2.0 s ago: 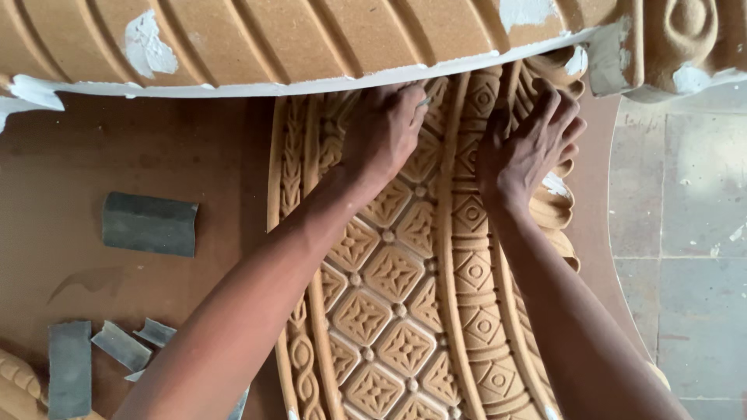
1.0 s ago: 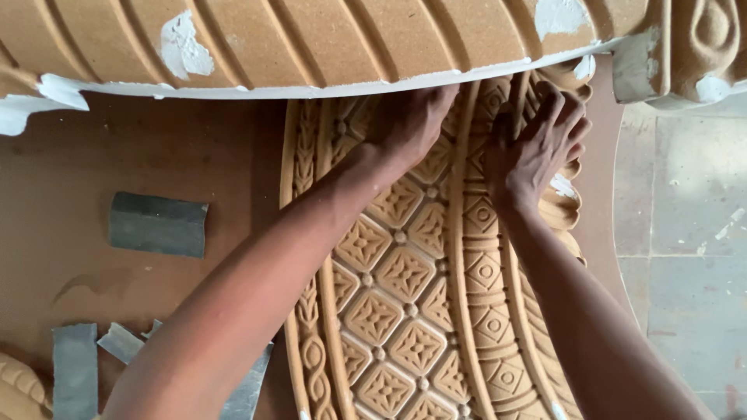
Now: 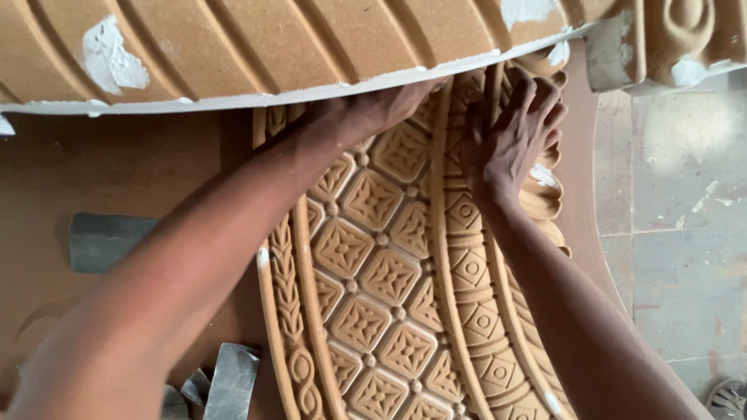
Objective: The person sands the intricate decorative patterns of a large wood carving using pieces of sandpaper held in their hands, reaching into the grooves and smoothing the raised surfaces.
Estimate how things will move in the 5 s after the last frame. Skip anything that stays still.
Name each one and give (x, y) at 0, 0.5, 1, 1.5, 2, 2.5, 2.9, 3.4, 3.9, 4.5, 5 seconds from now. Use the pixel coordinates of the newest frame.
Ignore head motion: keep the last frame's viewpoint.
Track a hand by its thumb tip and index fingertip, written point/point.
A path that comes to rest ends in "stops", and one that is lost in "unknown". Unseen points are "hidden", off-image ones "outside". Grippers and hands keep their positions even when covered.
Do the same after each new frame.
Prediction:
small folded gray sandpaper piece: hidden (409, 98) (415, 102) (429, 117) (426, 97) (427, 95) (428, 94) (430, 93) hidden hidden hidden
left hand: (424, 46)/(442, 41) (416, 111)/(411, 96) (422, 107)/(413, 96) (441, 97)/(426, 103) (425, 79)/(415, 84) (427, 71)/(431, 76) (425, 75)/(434, 69) (432, 83)/(425, 94) (430, 71)/(440, 61) (447, 51)/(471, 37) (436, 88)/(424, 107)
right hand: (474, 104)/(522, 78) (478, 109)/(527, 71) (477, 108)/(527, 73) (478, 103)/(529, 71) (475, 106)/(528, 73) (479, 97)/(529, 70) (473, 104)/(525, 74) (469, 110)/(526, 72) (463, 106)/(519, 76) (470, 104)/(523, 77) (471, 99)/(539, 65)

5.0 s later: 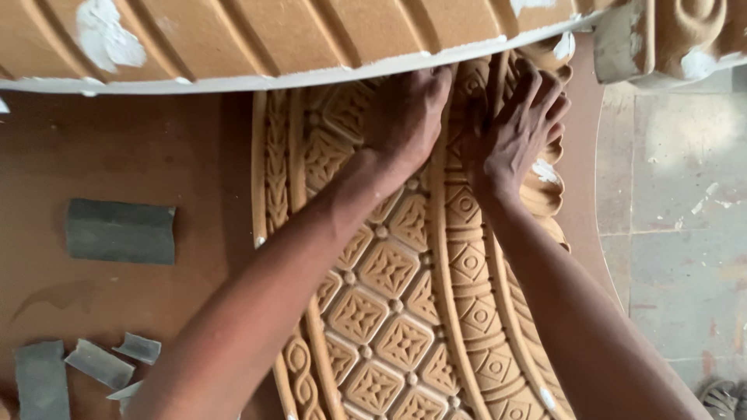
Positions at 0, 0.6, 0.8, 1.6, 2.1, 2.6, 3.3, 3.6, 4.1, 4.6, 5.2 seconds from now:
small folded gray sandpaper piece: hidden (433, 98) (435, 94) (372, 136) (354, 175) (326, 111) hidden hidden hidden (334, 88) (329, 97)
left hand: (436, 86)/(423, 104) (434, 95)/(429, 93) (438, 93)/(434, 89) (396, 133)/(390, 137) (323, 183)/(324, 170) (277, 155)/(256, 119) (263, 155)/(242, 123) (261, 154)/(248, 126) (266, 159)/(244, 118) (255, 158)/(234, 121) (259, 160)/(239, 123)
right hand: (471, 97)/(538, 65) (466, 102)/(523, 71) (460, 105)/(530, 68) (440, 121)/(471, 85) (348, 165)/(344, 149) (325, 121)/(325, 98) (319, 83)/(326, 61) (323, 80)/(328, 72) (317, 84)/(321, 69) (310, 95)/(312, 81) (322, 99)/(318, 101)

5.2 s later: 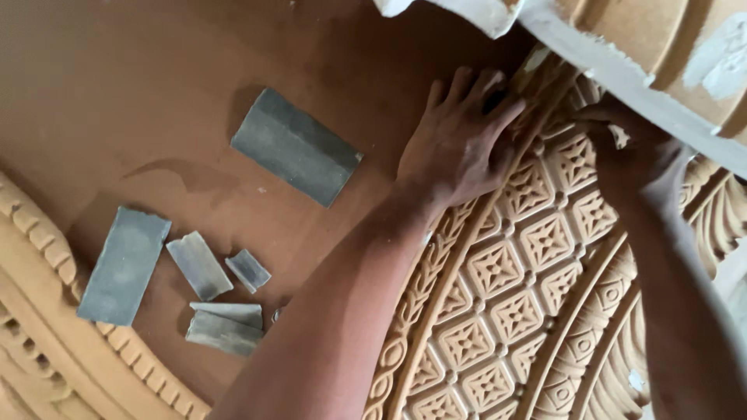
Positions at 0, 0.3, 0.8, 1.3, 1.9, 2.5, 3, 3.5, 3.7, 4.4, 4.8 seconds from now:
small folded gray sandpaper piece: (598, 127) (592, 127) (592, 122) (568, 136) (604, 114) (602, 102) (603, 115) (602, 102) (589, 121) (665, 198) (651, 199)
left hand: (511, 143)/(520, 96) (520, 140)/(518, 98) (522, 143)/(520, 96) (520, 136)/(522, 92) (521, 147)/(526, 93) (514, 138)/(527, 91) (516, 138)/(525, 88) (517, 138)/(526, 89) (516, 138)/(531, 85) (513, 146)/(531, 99) (516, 142)/(530, 103)
right hand: (584, 123)/(580, 122) (577, 121)/(575, 120) (573, 120)/(575, 120) (547, 131)/(550, 131) (575, 107)/(587, 97) (575, 104)/(586, 96) (575, 105)/(585, 98) (572, 107)/(576, 107) (572, 114)/(575, 113) (629, 177)/(640, 171) (619, 177)/(627, 173)

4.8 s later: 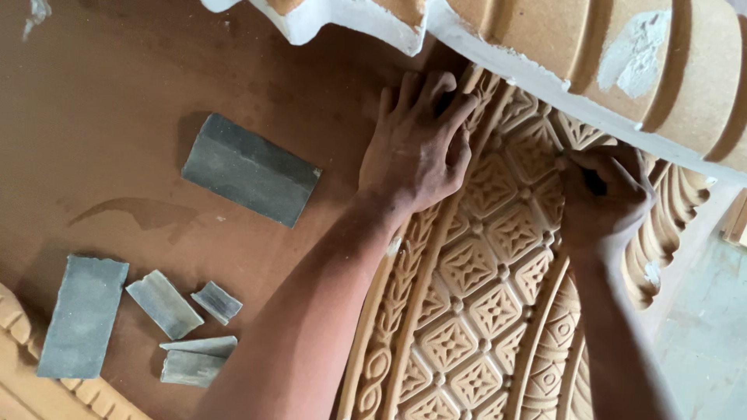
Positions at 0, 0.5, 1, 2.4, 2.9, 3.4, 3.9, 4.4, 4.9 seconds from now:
small folded gray sandpaper piece: (592, 180) (578, 169) (584, 176) (568, 178) (560, 175) (553, 181) (548, 187) (543, 193) (559, 178)
left hand: (460, 139)/(469, 99) (461, 140)/(472, 105) (462, 141)/(470, 108) (462, 143)/(474, 108) (469, 159)/(490, 134) (468, 159)/(486, 143) (466, 164)/(499, 133) (469, 154)/(491, 132) (468, 153)/(495, 128)
right hand: (563, 161)/(568, 157) (563, 162)/(569, 156) (558, 157)/(564, 157) (556, 174)/(560, 177) (553, 170)/(553, 168) (548, 174)/(547, 172) (570, 155)/(564, 162) (530, 175)/(532, 172) (533, 166)/(536, 159)

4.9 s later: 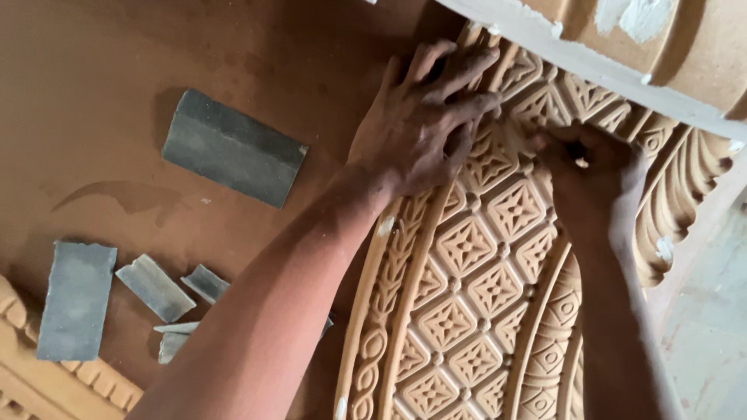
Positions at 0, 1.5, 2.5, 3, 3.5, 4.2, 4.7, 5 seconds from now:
small folded gray sandpaper piece: (572, 150) (573, 195) outside outside outside outside outside outside
left hand: (471, 125)/(500, 97) (474, 118)/(507, 94) outside outside outside outside outside outside
right hand: (543, 138)/(546, 130) (583, 174)/(572, 162) outside outside outside outside outside outside

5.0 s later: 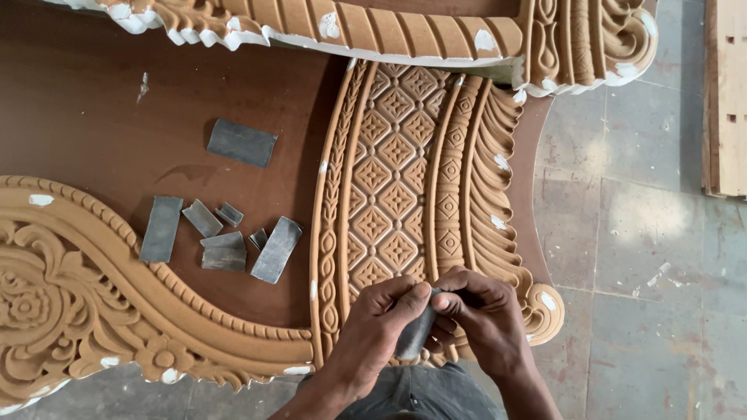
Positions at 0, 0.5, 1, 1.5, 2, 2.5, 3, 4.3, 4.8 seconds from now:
small folded gray sandpaper piece: (417, 327) (402, 285) (381, 135) (379, 119) (382, 103) (374, 110) hidden hidden (391, 111)
left hand: (424, 286)/(440, 307) (420, 274)/(410, 274) (389, 137)/(384, 133) (375, 127)/(385, 103) (381, 101)/(376, 89) (377, 108)/(373, 107) (380, 114)/(386, 93) (380, 120)/(395, 102) (360, 107)/(394, 96)
right hand: (438, 296)/(434, 299) (429, 260)/(427, 255) (444, 146)/(449, 125) (423, 127)/(451, 98) (429, 125)/(451, 103) (426, 121)/(448, 101) (424, 121)/(450, 96) (431, 123)/(449, 104) (428, 117)/(447, 96)

